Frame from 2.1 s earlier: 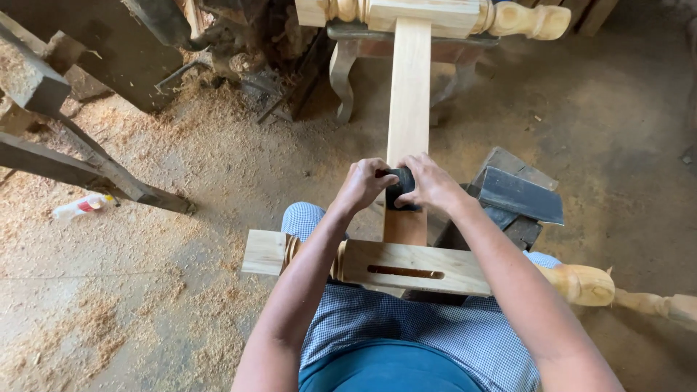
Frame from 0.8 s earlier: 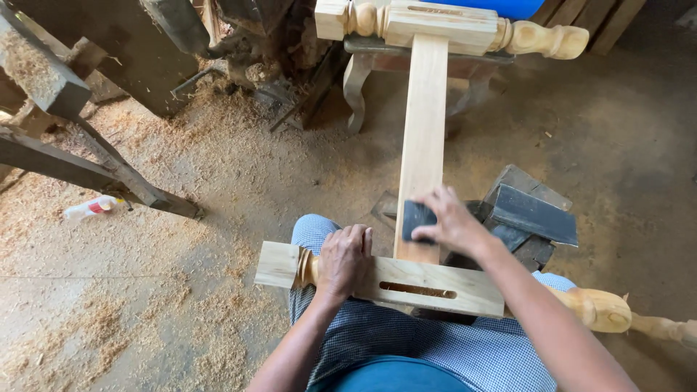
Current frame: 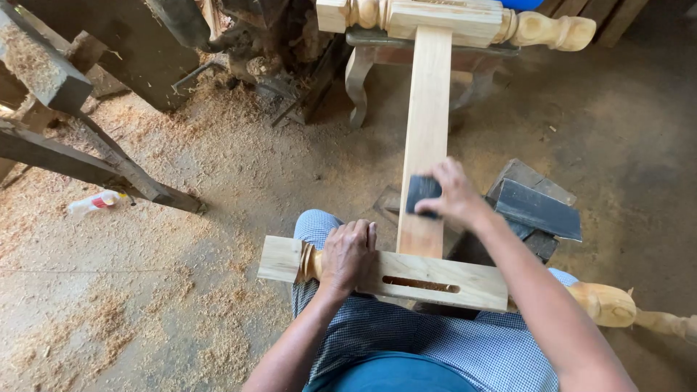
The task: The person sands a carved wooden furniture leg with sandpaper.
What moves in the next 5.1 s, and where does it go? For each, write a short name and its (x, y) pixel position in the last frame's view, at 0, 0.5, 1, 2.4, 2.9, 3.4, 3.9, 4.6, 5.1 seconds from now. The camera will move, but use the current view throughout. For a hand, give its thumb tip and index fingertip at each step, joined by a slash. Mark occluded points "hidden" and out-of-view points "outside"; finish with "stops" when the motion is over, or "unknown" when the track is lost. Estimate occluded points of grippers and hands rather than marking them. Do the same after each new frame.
small folded dark sandpaper: (423, 196) (417, 200) (416, 190) (430, 230) (435, 229) (436, 231) (431, 237) (434, 186) (432, 184)
right hand: (416, 216)/(421, 181) (410, 224)/(416, 190) (408, 213)/(414, 179) (424, 244)/(424, 208) (429, 244)/(428, 207) (430, 243)/(429, 208) (427, 251)/(423, 212) (428, 204)/(429, 169) (425, 205)/(426, 170)

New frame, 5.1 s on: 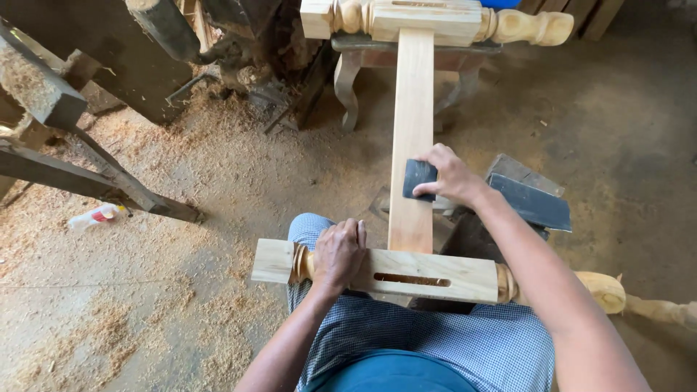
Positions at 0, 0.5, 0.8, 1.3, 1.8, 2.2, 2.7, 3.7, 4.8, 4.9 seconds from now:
small folded dark sandpaper: (419, 180) (418, 185) (415, 231) (407, 231) (400, 228) (401, 228) (402, 225) (425, 223) (441, 188) (441, 188)
right hand: (413, 200)/(412, 166) (411, 206)/(409, 172) (409, 248)/(404, 212) (404, 245)/(399, 210) (396, 240)/(392, 206) (398, 240)/(394, 202) (398, 234)/(395, 200) (420, 233)/(417, 201) (433, 205)/(441, 164) (433, 205)/(440, 166)

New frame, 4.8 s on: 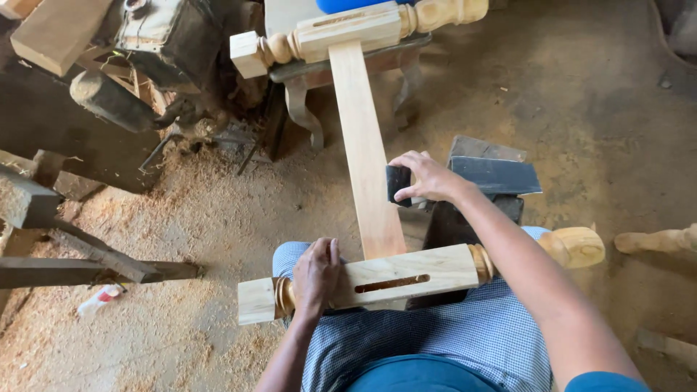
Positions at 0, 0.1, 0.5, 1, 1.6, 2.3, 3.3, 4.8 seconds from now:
small folded dark sandpaper: (399, 184) (399, 184) (396, 185) (392, 181) (400, 216) (425, 199) (394, 223) (404, 179)
left hand: (333, 240)/(329, 248) (334, 241)/(330, 248) (333, 241)/(329, 248) (334, 241)/(329, 249) (333, 236)/(329, 246) (389, 226)/(383, 199) (384, 246)/(382, 246) (385, 200)/(384, 199)
right hand: (395, 202)/(393, 162) (395, 202)/(393, 163) (402, 203)/(393, 164) (394, 192)/(388, 163) (399, 235)/(392, 201) (439, 198)/(411, 179) (471, 214)/(486, 197) (474, 216)/(484, 206)

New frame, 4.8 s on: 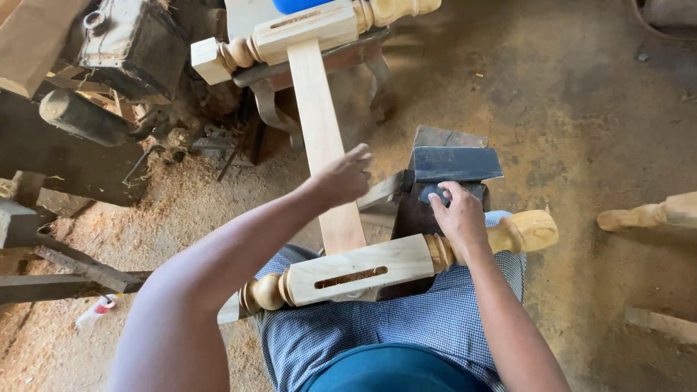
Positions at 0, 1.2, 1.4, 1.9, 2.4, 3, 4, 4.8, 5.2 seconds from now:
small folded dark sandpaper: (362, 166) (358, 183) (372, 217) (359, 215) (341, 239) (314, 274) (393, 236) (392, 232) (293, 260)
left hand: (345, 188)/(344, 187) (349, 210)/(348, 204) (360, 222)/(351, 221) (364, 227)/(373, 227) (268, 284)/(261, 254) (338, 298)/(326, 269) (405, 273)/(401, 238) (408, 269)/(402, 235) (316, 291)/(307, 261)
right hand: (431, 196)/(441, 185) (428, 193)/(437, 184) (428, 192)/(436, 183) (426, 191)/(432, 181) (333, 299)/(325, 250) (456, 206)/(461, 214) stops

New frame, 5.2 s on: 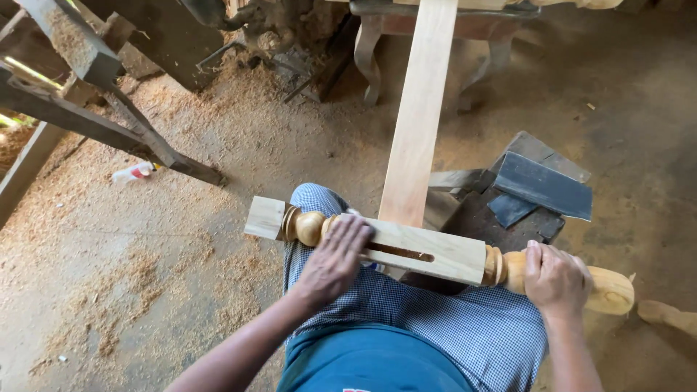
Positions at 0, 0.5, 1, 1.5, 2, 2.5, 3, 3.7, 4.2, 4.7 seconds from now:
small folded dark sandpaper: (354, 221) (463, 235) (389, 235) (343, 225) (463, 237) (403, 233) (351, 241) (393, 251) (458, 271) (376, 253)
left hand: (364, 259)/(367, 228) (456, 277)/(471, 244) (396, 268)/(400, 237) (353, 262)/(359, 231) (449, 274)/(467, 245) (402, 269)/(415, 239) (340, 272)/(363, 249) (370, 279)/(398, 268) (422, 298)/(455, 286) (347, 272)/(382, 270)
right hand: (535, 245)/(529, 252) (532, 244)/(526, 252) (531, 245)/(528, 253) (533, 243)/(529, 254) (531, 245)/(529, 249) (533, 243)/(532, 247) (538, 243)/(536, 254) stops

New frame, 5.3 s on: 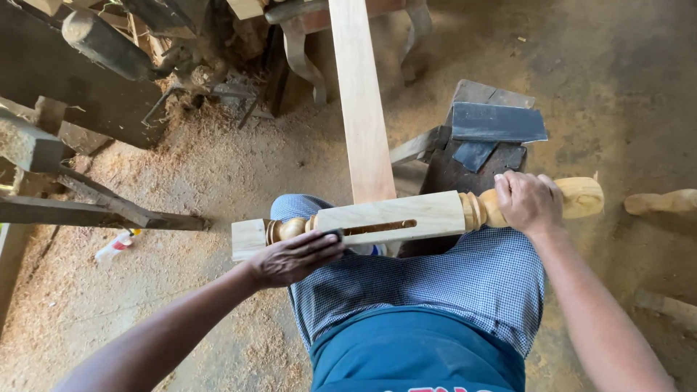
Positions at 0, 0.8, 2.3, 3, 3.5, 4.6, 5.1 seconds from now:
small folded dark sandpaper: (332, 236) (353, 235) (323, 238) (325, 229) (416, 222) (409, 235) (388, 240)
left hand: (320, 267)/(348, 251) (340, 261)/(368, 248) (314, 270)/(340, 253) (327, 264)/(347, 241) (399, 254)/(426, 237) (387, 266)/(417, 249) (370, 266)/(401, 249)

